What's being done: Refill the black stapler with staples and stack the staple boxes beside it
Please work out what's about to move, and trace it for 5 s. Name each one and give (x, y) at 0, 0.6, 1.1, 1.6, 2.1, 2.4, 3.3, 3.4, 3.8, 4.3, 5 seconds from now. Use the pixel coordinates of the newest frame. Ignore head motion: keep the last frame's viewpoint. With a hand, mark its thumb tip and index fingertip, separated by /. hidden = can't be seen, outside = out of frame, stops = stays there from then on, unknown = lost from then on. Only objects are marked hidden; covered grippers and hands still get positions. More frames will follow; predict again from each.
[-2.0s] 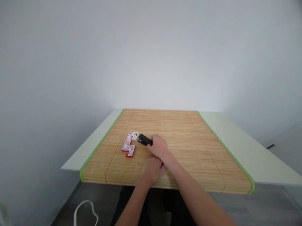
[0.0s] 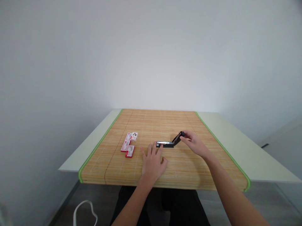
red and white staple box: (130, 151) (130, 151) (130, 151) (160, 158) (164, 157) (165, 156) (165, 157) (162, 157) (157, 157) (165, 157) (165, 158)
left hand: (164, 158)/(164, 146) (163, 158)/(164, 146) (132, 157)/(125, 154) (156, 162)/(156, 156) (160, 161)/(159, 155) (161, 162)/(159, 155) (157, 162)/(156, 155) (157, 162)/(156, 155) (156, 162)/(156, 155) (156, 162)/(155, 155) (159, 163)/(157, 156)
right hand: (181, 138)/(180, 135) (189, 144)/(190, 137) (189, 145)/(192, 137) (188, 145)/(192, 137) (174, 163)/(173, 160) (171, 161)/(171, 157) (172, 157)/(169, 152) (166, 156)/(164, 155) (161, 159)/(162, 160) (173, 155)/(173, 153) (173, 159)/(174, 159)

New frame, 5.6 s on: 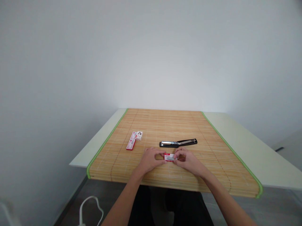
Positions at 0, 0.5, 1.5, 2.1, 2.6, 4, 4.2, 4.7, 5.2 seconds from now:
black stapler: (177, 144) (177, 144) (175, 143) (177, 144) (172, 144) (179, 145) (179, 145) (179, 150) (176, 150)
red and white staple box: (169, 158) (171, 157) (171, 157) (171, 157) (171, 157) (170, 157) (169, 156) (168, 152) (170, 152)
silver strip of staples: (171, 158) (169, 143) (167, 143) (167, 143) (167, 143) hidden hidden hidden hidden
left hand: (167, 162)/(167, 154) (163, 148)/(162, 141) (164, 148)/(162, 142) (164, 147)/(163, 142) (164, 148)/(163, 143) (169, 161)/(172, 148) (171, 163)/(168, 153) (171, 159)/(168, 147) (172, 159)/(170, 148)
right hand: (174, 161)/(175, 160) (174, 145)/(173, 144) (171, 144)/(170, 142) (189, 142)/(187, 133) (178, 141)/(176, 136) (183, 149)/(182, 140) (183, 148)/(181, 140) (182, 156)/(180, 147) (179, 158)/(179, 148)

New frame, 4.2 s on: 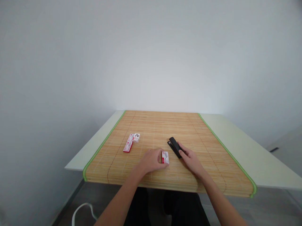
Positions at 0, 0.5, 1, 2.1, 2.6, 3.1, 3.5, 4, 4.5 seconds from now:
black stapler: (175, 147) (175, 152) stops
red staple box with white label: (127, 147) (127, 147) (127, 147) (127, 147) (127, 147) (137, 149) (145, 151) (154, 150) (169, 156)
left hand: (167, 165)/(164, 155) (167, 161)/(165, 149) (169, 161)/(167, 150) (171, 166)/(167, 153) (152, 152)/(149, 145) unknown
right hand: (179, 150)/(178, 142) (178, 158)/(176, 149) (175, 160)/(175, 150) (176, 161)/(176, 151) (189, 151)/(189, 146) (188, 152)/(188, 146) (187, 153)/(187, 146) (187, 153)/(187, 146) (182, 156)/(181, 148)

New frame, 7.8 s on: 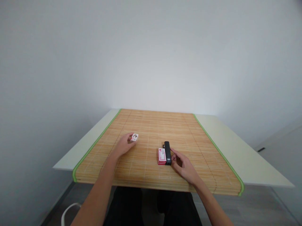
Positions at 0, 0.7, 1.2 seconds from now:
small white printed staple box: (134, 137) (158, 145) hidden
left hand: (137, 142)/(135, 135) (156, 142)/(155, 140) unknown
right hand: (174, 162)/(171, 149) (169, 165)/(171, 148) (165, 165)/(168, 149)

